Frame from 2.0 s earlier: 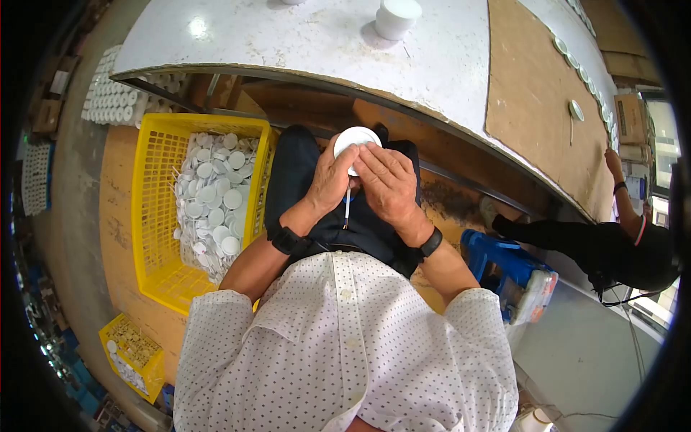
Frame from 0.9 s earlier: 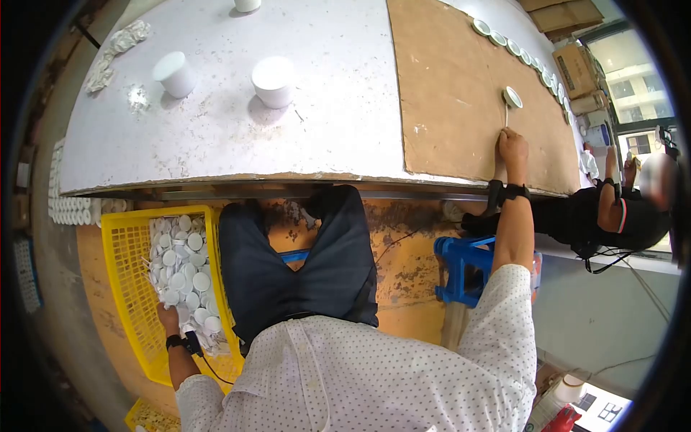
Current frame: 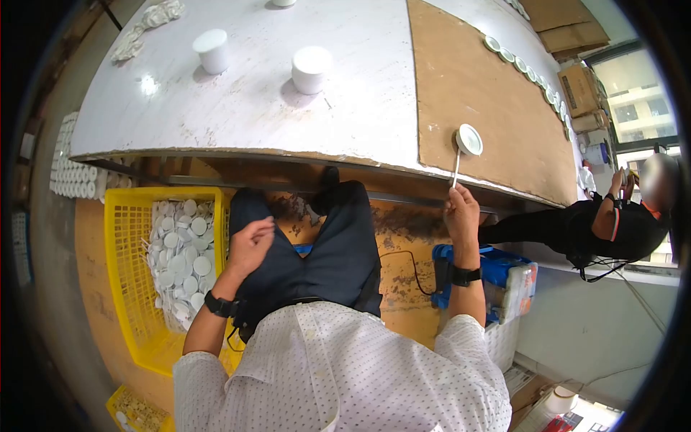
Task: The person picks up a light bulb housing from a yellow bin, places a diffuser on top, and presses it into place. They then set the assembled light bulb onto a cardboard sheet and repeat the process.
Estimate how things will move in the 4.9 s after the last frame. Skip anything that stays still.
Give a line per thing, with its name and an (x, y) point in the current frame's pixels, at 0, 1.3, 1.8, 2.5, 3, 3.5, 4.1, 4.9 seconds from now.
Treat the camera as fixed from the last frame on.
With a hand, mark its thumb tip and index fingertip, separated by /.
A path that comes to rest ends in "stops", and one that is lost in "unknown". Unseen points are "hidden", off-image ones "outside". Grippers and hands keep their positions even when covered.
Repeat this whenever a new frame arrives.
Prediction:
white round light housing with wire: (469, 139) (276, 223) (251, 231) (258, 234) (282, 224) (292, 221) (295, 231) (281, 225)
white diffuser disc: hidden (312, 59) (315, 61) (346, 95) (347, 148) (347, 193) (310, 214) (310, 212)
left hand: (270, 235)/(271, 225) (317, 232)/(298, 192) (301, 234)/(281, 199) (302, 234)/(283, 199) (312, 228)/(293, 188) (315, 227)/(297, 187) (317, 227)/(302, 194) (306, 221)/(287, 191)
right hand: (453, 188)/(450, 185) (345, 94)/(355, 97) (332, 58)/(338, 72) (355, 98)/(357, 93) (359, 148)/(357, 141) (353, 186)/(352, 187) (315, 209)/(325, 203) (324, 208)/(322, 202)

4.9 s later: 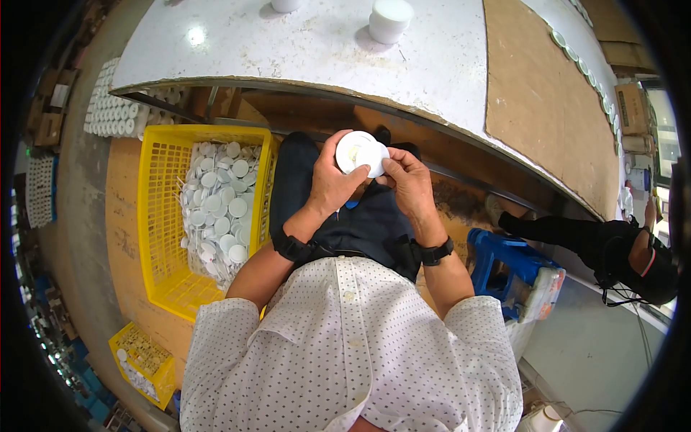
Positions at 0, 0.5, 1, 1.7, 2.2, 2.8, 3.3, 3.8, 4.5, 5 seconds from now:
white round light housing with wire: (356, 152) (355, 150) (351, 150) (363, 160) (363, 163) (356, 164) (238, 189) hidden hidden hidden
white round light housing with wire: hidden hidden hidden hidden hidden hidden hidden (584, 116) (594, 129) (581, 124)
white diffuser disc: (371, 159) (379, 161) (392, 162) (364, 159) (363, 162) (354, 163) (237, 188) hidden hidden hidden
left hand: (366, 167)/(351, 133) (369, 166)/(350, 132) (366, 172)/(345, 130) (371, 169)/(359, 140) (366, 169)/(359, 142) (361, 158)/(356, 143) (232, 191)/(231, 182) (216, 232)/(221, 237) (243, 199)/(248, 206) (275, 165)/(278, 169)
right hand: (386, 158)/(383, 152) (384, 161)/(387, 160) (403, 171)/(406, 170) (377, 158)/(381, 158) (374, 160)/(383, 162) (371, 163)/(377, 162) (385, 160)/(384, 161) (410, 140)/(410, 140) (572, 134)/(574, 145) (563, 153)/(563, 159)

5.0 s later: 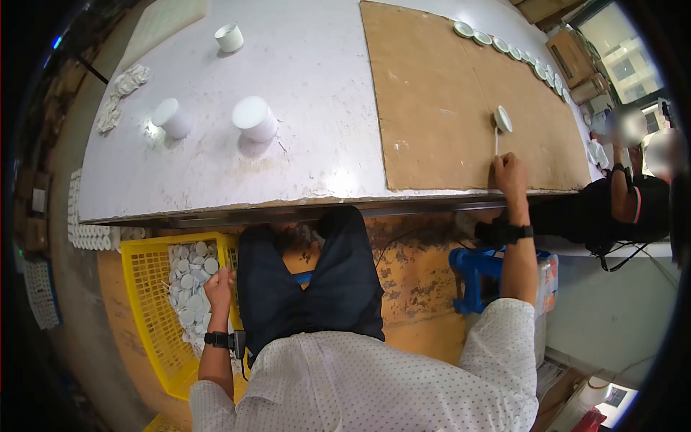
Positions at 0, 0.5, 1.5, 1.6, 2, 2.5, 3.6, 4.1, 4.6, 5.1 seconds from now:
white round light housing with wire: (503, 119) (454, 187) (203, 268) (202, 274) (204, 279) (207, 285) (231, 290) (228, 288) (243, 286) (248, 253)
white diffuser disc: hidden hidden (247, 114) (247, 114) (251, 114) (287, 143) (274, 251) (272, 251) (281, 252) (250, 248)
left hand: (224, 269)/(229, 271) (287, 254)/(291, 249) (271, 257)/(250, 229) (269, 261)/(249, 234) unknown
right hand: (498, 157)/(502, 161) (430, 233)/(425, 226) (291, 156)/(305, 163) (274, 117)/(289, 128) (269, 105)/(278, 117) (300, 145)/(302, 141) (304, 262)/(284, 253) (296, 265)/(279, 256) (303, 266)/(289, 257) (376, 199)/(375, 185)

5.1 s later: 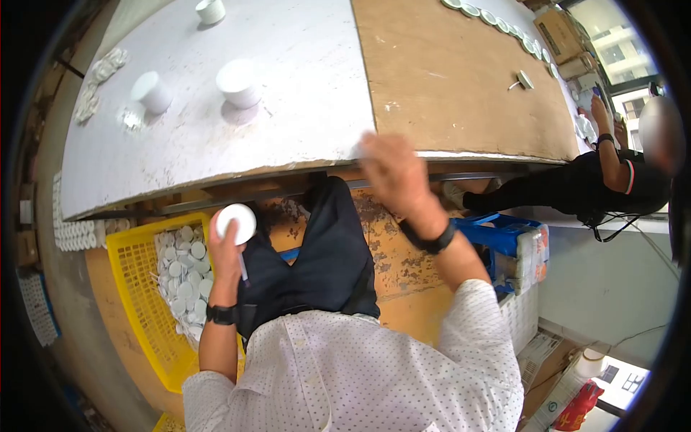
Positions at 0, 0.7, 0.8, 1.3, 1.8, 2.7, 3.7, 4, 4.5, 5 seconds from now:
white round light housing with wire: (525, 80) (519, 72) (512, 68) (427, 73) (409, 78) (254, 224) (195, 262) (204, 260) (219, 251) (233, 247)
white diffuser disc: hidden hidden hidden hidden hidden (236, 77) (246, 80) (260, 118) (287, 196) (290, 214)
left hand: (232, 221)/(225, 211) (194, 309)/(188, 304) (191, 309)/(184, 305) (185, 306)/(182, 308) (192, 316)/(187, 312) (302, 226)/(274, 189) (258, 251)/(234, 222) (265, 251)/(241, 219) (271, 241)/(239, 209) (278, 243)/(247, 206)
right hand: (370, 159)/(369, 143) (503, 98)/(501, 91) (499, 99)/(497, 92) (438, 139)/(441, 130) (430, 119)/(437, 122) (303, 255)/(303, 254) (258, 77)/(265, 86) (276, 119)/(275, 122) (302, 187)/(299, 196) (299, 206)/(298, 208)

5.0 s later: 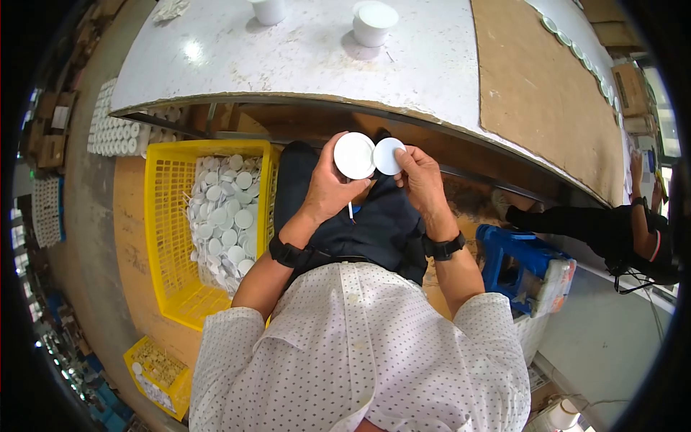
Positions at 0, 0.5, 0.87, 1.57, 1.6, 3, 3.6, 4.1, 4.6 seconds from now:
white round light housing with wire: (354, 156) (358, 160) (356, 163) (309, 165) (296, 164) hidden hidden hidden hidden
white diffuser disc: (389, 156) (358, 159) (355, 162) (309, 164) (297, 164) hidden hidden hidden hidden
left hand: (368, 180)/(348, 135) (367, 173)/(353, 139) (359, 173)/(351, 142) (298, 156)/(307, 150) (283, 158)/(293, 152) (303, 188)/(303, 185) (297, 185)/(297, 182) stops
right hand: (399, 151)/(394, 154) (366, 157)/(369, 152) (363, 157)/(372, 155) (362, 164)/(364, 165) (366, 162)/(367, 164) (383, 59)/(387, 2) (376, 37)/(360, 6) (374, 34)/(359, 10) (368, 37)/(353, 9)

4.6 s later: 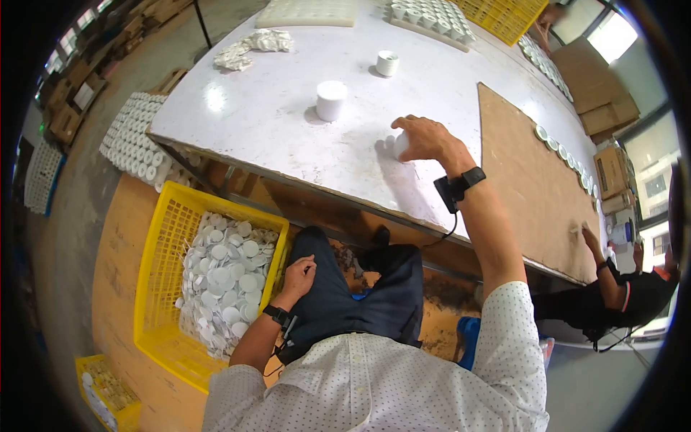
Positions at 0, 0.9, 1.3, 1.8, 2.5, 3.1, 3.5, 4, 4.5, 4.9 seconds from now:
white round light housing with wire: (574, 231) (579, 218) (577, 218) (549, 213) (413, 242) (356, 254) (358, 256) (370, 252) (386, 250) (391, 252)
white diffuser disc: hidden hidden hidden hidden (415, 134) (416, 137) (419, 135) (441, 187) (427, 221) (386, 249)
left hand: (313, 267)/(313, 264) (313, 264)/(313, 263) (318, 268)/(317, 266) (367, 269)/(367, 265) (413, 260)/(400, 235) (370, 269)/(355, 247) (372, 270)/(359, 249) (377, 268)/(366, 243) (389, 268)/(381, 238) (393, 262)/(387, 239)
right hand: (407, 157)/(399, 128) (558, 228)/(560, 232) (560, 229)/(561, 235) (536, 245)/(533, 252) (421, 288)/(422, 288) (422, 137)/(428, 150) (433, 140)/(432, 148) (441, 187)/(444, 188) (433, 230)/(429, 223) (404, 266)/(398, 253)

